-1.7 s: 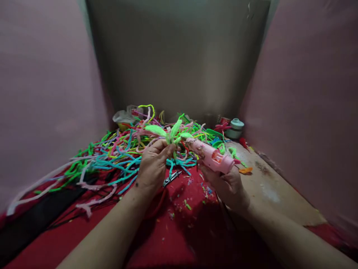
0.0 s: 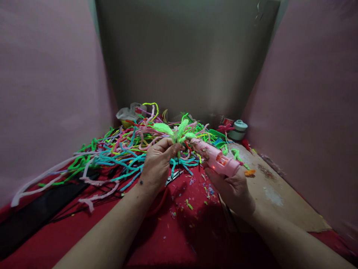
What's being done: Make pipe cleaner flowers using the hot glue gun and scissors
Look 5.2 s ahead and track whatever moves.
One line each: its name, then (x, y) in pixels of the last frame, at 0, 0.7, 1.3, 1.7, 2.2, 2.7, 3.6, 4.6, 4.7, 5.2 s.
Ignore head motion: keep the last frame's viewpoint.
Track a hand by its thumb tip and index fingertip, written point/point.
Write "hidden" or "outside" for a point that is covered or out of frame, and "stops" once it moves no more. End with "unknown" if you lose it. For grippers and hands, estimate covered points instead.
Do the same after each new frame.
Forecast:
pink hot glue gun: (215, 158) (216, 158) (217, 158) (216, 159) (217, 158) (218, 158) (230, 159) (281, 190) stops
green pipe cleaner petal: (190, 136) (190, 136) (190, 136) (190, 136) (190, 136) (191, 136) (187, 136) (200, 139) (201, 139) (214, 138)
left hand: (182, 144)/(179, 150) (182, 144)/(178, 151) (183, 145)/(178, 153) (182, 145)/(178, 153) (183, 145)/(179, 152) (182, 145)/(179, 152) (180, 144)/(178, 150) (192, 148)/(184, 151) (192, 148)/(186, 151) (190, 148)/(188, 154)
right hand: (205, 169)/(201, 147) (205, 168)/(202, 146) (206, 167)/(202, 145) (205, 168)/(201, 146) (206, 167)/(202, 145) (206, 168)/(200, 146) (222, 169)/(216, 154) (225, 168)/(218, 166) (202, 158)/(197, 155) (197, 145)/(198, 150)

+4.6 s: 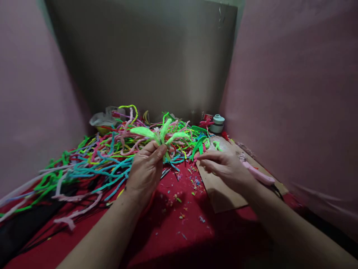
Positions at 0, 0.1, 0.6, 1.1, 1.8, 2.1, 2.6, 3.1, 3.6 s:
green pipe cleaner flower on wire stem: (159, 139) (160, 139) (160, 140) (168, 143) (174, 149) (177, 153) (177, 157) (178, 144) (175, 146)
green pipe cleaner petal: (178, 136) (179, 136) (190, 134) (182, 142) (186, 149) (189, 151) (187, 153) hidden hidden
left hand: (171, 146)/(164, 150) (171, 146)/(166, 149) (170, 146)/(168, 152) (173, 151)/(170, 157) (179, 160)/(176, 163) (180, 167)/(178, 166) (184, 172)/(177, 174) (181, 156)/(175, 152) (173, 159)/(174, 157)
right hand: (204, 160)/(198, 159) (182, 154)/(178, 152) (175, 143)/(177, 147) (172, 148)/(173, 151) (177, 156)/(183, 154) (179, 162)/(182, 156) (179, 169)/(179, 166) (177, 153)/(178, 152) (173, 153)/(176, 153)

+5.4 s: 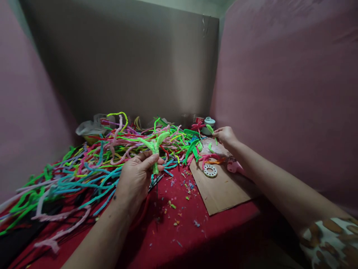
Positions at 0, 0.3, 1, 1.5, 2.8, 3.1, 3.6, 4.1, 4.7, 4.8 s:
pink hot glue gun: (234, 167) (234, 167) (234, 167) (234, 167) (234, 167) (234, 167) (236, 167) (224, 162) (188, 148) (187, 151)
green pipe cleaner flower on wire stem: (155, 148) (156, 149) (156, 150) (155, 149) (156, 150) (156, 150) (158, 151) (159, 151) (136, 144) (138, 143)
green pipe cleaner petal: (210, 130) (208, 135) (209, 145) (210, 132) (177, 148) (178, 148) (179, 150) (180, 150) (159, 141) (160, 140)
left hand: (162, 156)/(157, 155) (162, 156)/(158, 154) (162, 157)/(157, 156) (161, 156)/(157, 156) (165, 157)/(159, 163) (164, 159)/(160, 164) (166, 159)/(161, 164) (165, 158)/(161, 164) (148, 150)/(143, 154) (148, 150)/(145, 155)
right hand: (212, 135)/(212, 136) (207, 134)/(210, 136) (211, 152)/(210, 149) (207, 139)/(210, 136) (177, 164)/(177, 159) (179, 165)/(175, 164) (240, 171)/(236, 156) unknown

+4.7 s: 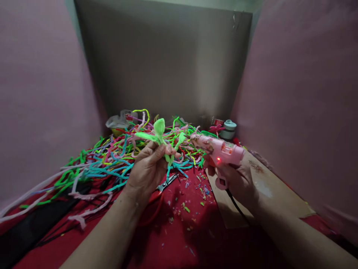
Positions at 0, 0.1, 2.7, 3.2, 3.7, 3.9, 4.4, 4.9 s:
pink hot glue gun: (219, 149) (218, 153) (217, 157) stops
left hand: (170, 146)/(165, 150) (170, 147)/(166, 151) (174, 148)/(171, 154) stops
right hand: (215, 159)/(206, 154) (214, 164)/(203, 150) (213, 168)/(204, 153) (210, 170)/(200, 150) unknown

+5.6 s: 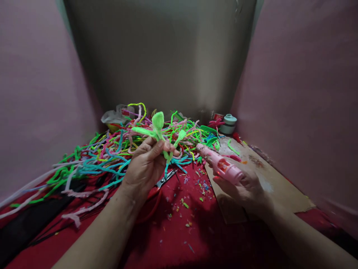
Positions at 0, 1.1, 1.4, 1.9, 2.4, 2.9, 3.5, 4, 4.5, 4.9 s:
pink hot glue gun: (222, 164) (262, 174) (275, 181) stops
green pipe cleaner flower on wire stem: (158, 134) (162, 137) (163, 137) (167, 139) (176, 143) (180, 147) (182, 148) (180, 147) (182, 146) (183, 145)
green pipe cleaner petal: (181, 135) (187, 139) (191, 139) (206, 133) (196, 132) (194, 135) (197, 139) (194, 136) (197, 138) hidden
left hand: (168, 141)/(164, 146) (174, 144)/(166, 151) (175, 148)/(168, 153) (173, 148)/(172, 153) (181, 154)/(182, 150) (183, 157)/(181, 155) (185, 157)/(177, 155) (181, 158)/(173, 153) (184, 158)/(174, 154) (188, 157)/(177, 152)
right hand: (215, 179)/(209, 165) (267, 175)/(261, 171) (197, 163)/(190, 161) (191, 145)/(193, 148) (183, 150)/(183, 153) (182, 155)/(184, 159) (181, 158)/(182, 160) (181, 157)/(184, 157) (182, 156)/(185, 153) (188, 152)/(189, 153)

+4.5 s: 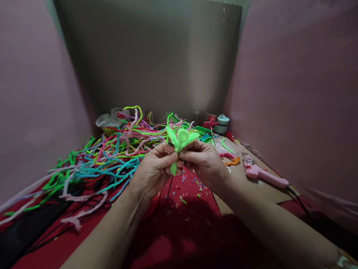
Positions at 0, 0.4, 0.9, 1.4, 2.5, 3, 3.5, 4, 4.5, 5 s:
pink hot glue gun: (260, 173) (260, 173) (260, 173) (260, 173) (260, 173) (260, 173) (260, 173) (260, 173) (255, 168) (266, 163)
green pipe cleaner flower on wire stem: (179, 146) (180, 144) (181, 146) (182, 146) (168, 140) (170, 140) (172, 143) (182, 149) (178, 142) (170, 138)
green pipe cleaner petal: hidden hidden hidden hidden hidden (214, 127) (207, 133) (194, 143) (193, 142) (185, 137)
left hand: (181, 156)/(171, 153) (185, 155)/(174, 151) (185, 157)/(175, 154) (185, 158)/(175, 155) (176, 149)/(172, 150) (178, 150)/(171, 150) (179, 151)/(178, 149) (187, 158)/(186, 155) (181, 154)/(182, 152) (172, 150)/(176, 148)
right hand: (179, 154)/(182, 152) (184, 150)/(185, 151) (183, 154)/(182, 160) (182, 157)/(182, 157) (218, 143)/(211, 142) (213, 127)/(212, 128) unknown

